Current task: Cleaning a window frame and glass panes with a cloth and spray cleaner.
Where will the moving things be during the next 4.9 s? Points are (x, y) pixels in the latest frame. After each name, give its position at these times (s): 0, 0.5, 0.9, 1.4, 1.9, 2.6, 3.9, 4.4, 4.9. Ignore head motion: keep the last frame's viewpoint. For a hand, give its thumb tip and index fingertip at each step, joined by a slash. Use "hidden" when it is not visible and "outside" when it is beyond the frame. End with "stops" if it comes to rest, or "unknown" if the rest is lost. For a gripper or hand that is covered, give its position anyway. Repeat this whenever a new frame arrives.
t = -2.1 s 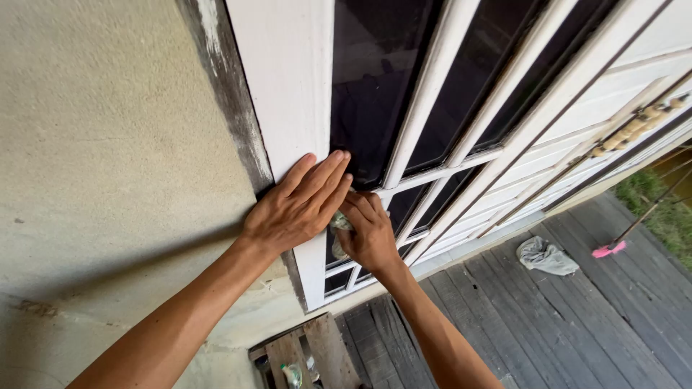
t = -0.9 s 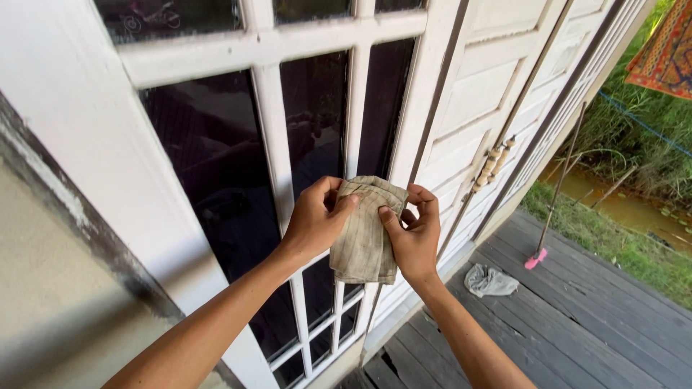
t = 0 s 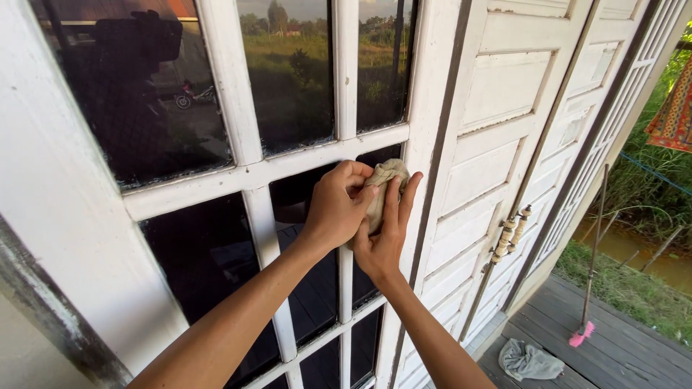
olive-beige cleaning cloth: (383, 188) (382, 149) (381, 146) (382, 145) (392, 137) (390, 163) (375, 163) (380, 163) (374, 211)
left hand: (376, 185)/(370, 175) (355, 157)/(359, 129) (352, 162)/(354, 134) (340, 163)/(347, 129) (345, 163)/(349, 140) (345, 168)/(349, 151) (345, 166)/(351, 147) (351, 165)/(354, 146) (358, 183)/(361, 162)
right hand: (364, 214)/(394, 175) (376, 180)/(389, 138) (371, 170)/(381, 131) (377, 169)/(371, 133) (387, 162)/(378, 123) (383, 184)/(389, 147) (377, 176)/(380, 152) (374, 189)/(364, 158) (368, 227)/(361, 202)

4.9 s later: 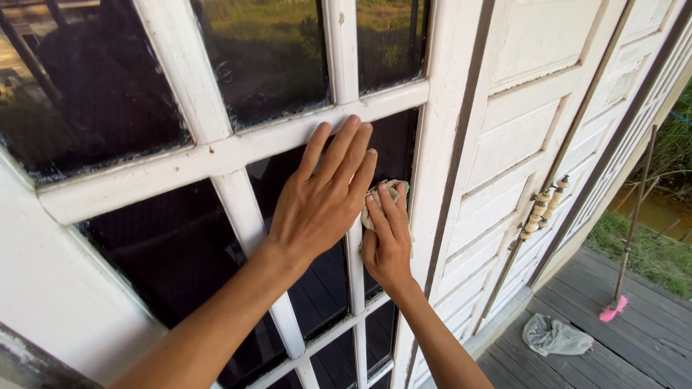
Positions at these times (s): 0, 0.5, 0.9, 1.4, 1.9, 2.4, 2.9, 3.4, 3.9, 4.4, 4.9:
olive-beige cleaning cloth: (385, 205) (404, 155) (411, 154) (411, 154) (413, 156) (408, 161) (413, 189) (387, 222) (383, 182) (379, 162) (397, 150)
left hand: (364, 177)/(366, 151) (359, 163)/(362, 142) (358, 154)/(363, 156) (360, 157)/(363, 155) (365, 162)/(364, 158) (362, 165)/(364, 159) (372, 175)/(377, 144) (356, 196)/(358, 171) (341, 201)/(355, 153) (345, 215)/(356, 154) (341, 202)/(350, 184)
right hand: (379, 223)/(369, 196) (391, 169)/(394, 133) (395, 166)/(394, 130) (391, 153)/(398, 136) (395, 146)/(404, 129) (402, 154)/(409, 133) (405, 194)/(411, 164) (375, 234)/(377, 209) (366, 192)/(362, 165) (352, 187)/(358, 160) (391, 158)/(405, 131)

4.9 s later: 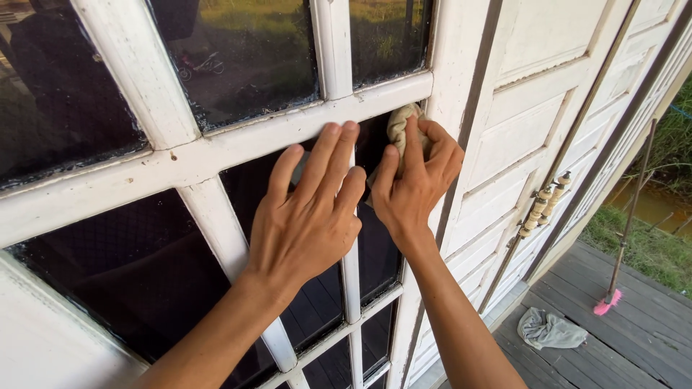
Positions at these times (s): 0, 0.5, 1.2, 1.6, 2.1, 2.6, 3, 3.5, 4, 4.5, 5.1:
olive-beige cleaning cloth: (403, 135) (379, 191) (369, 237) (368, 179) (365, 217) (370, 184) (373, 224) (368, 213) (371, 202) (372, 209) (369, 175)
left hand: (339, 193)/(349, 174) (344, 207)/(339, 130) (338, 200)/(334, 123) (338, 201)/(335, 124) (340, 205)/(335, 128) (342, 202)/(335, 130) (343, 205)/(354, 170) (336, 178)/(341, 166) (344, 180)/(341, 170) (344, 179)/(339, 171) (340, 180)/(336, 177)
right hand: (396, 143)/(413, 112) (364, 210)/(360, 185) (362, 252)/(357, 232) (361, 196)/(357, 170) (359, 235)/(360, 212) (372, 197)/(372, 178) (369, 240)/(364, 223) (367, 224)/(363, 209) (363, 210)/(366, 191) (363, 219)/(363, 202) (355, 185)/(356, 163)

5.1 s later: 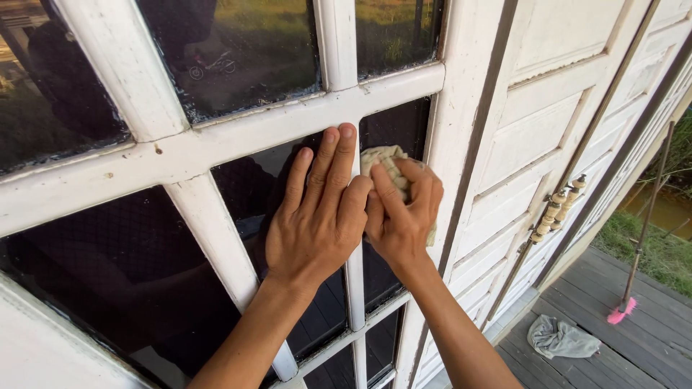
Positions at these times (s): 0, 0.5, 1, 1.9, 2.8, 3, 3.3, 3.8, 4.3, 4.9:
olive-beige cleaning cloth: (389, 175) (401, 144) (406, 144) (408, 146) (434, 144) (430, 150) (430, 177) (418, 212) (409, 252) (403, 261)
left hand: (361, 180)/(357, 177) (357, 184)/(352, 192) (364, 181)/(357, 189) (368, 182)/(361, 188) (388, 146)/(390, 123) (397, 151)/(403, 123) (407, 180)/(409, 152) (404, 209)/(404, 185) (404, 210)/(389, 213) (411, 218)/(405, 202)
right hand: (375, 186)/(377, 164) (387, 157)/(390, 131) (387, 150)/(390, 123) (385, 148)/(381, 127) (418, 133)/(430, 105) (426, 135)/(437, 109) (425, 168)/(434, 143) (413, 206)/(425, 181) (411, 240)/(420, 214) (407, 239)/(416, 215)

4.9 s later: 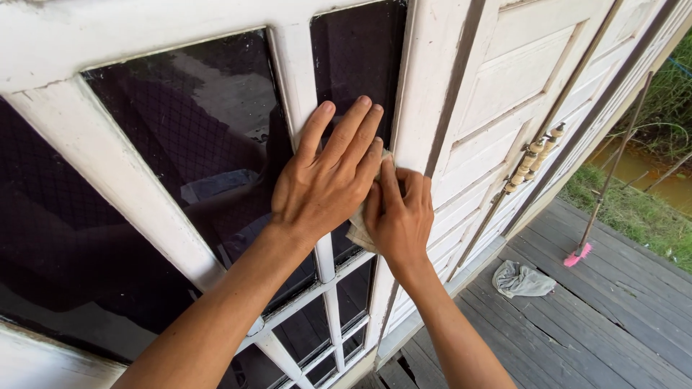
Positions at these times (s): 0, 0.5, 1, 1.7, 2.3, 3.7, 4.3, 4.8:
olive-beige cleaning cloth: (370, 205) (375, 225) (398, 162) (360, 185) (364, 156) (382, 245) (357, 280) (358, 303)
left hand: (376, 156)/(371, 139) (382, 168)/(377, 148) (379, 199)/(395, 158) (375, 209)/(395, 177) (381, 159)/(389, 125) (377, 257)/(391, 238) (344, 261)/(338, 254) (338, 311)/(327, 297)
right hand: (376, 183)/(385, 156) (385, 192)/(393, 169) (408, 169)/(401, 159) (409, 200)/(398, 188) (409, 179)/(397, 142) (406, 257)/(399, 244) (397, 265)/(398, 248) (381, 284)/(366, 278)

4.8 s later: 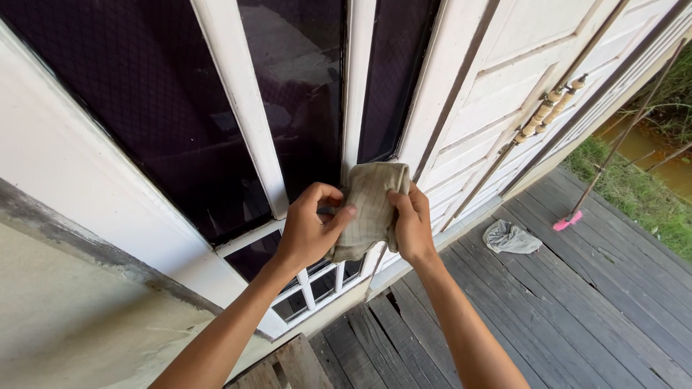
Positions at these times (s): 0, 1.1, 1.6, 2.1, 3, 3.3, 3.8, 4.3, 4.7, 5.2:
olive-beige cleaning cloth: (371, 207) (363, 249) (394, 150) (370, 169) (372, 154) (380, 111) (371, 168) (372, 175) (396, 169) (389, 173)
left hand: (353, 209)/(342, 198) (363, 217)/(363, 189) (347, 142)/(357, 112) (343, 142)/(353, 116) (335, 147)/(352, 116) (335, 146)/(354, 117) (341, 142)/(353, 113) (347, 142)/(356, 112) (354, 188)/(357, 154) (356, 194)/(363, 154)
right hand: (394, 193)/(379, 190) (359, 244)/(358, 224) (399, 162)/(407, 126) (361, 190)/(365, 158) (367, 168)/(362, 147) (369, 125)/(370, 98) (361, 192)/(354, 172) (373, 198)/(356, 179) (395, 190)/(388, 156) (379, 190)/(390, 157)

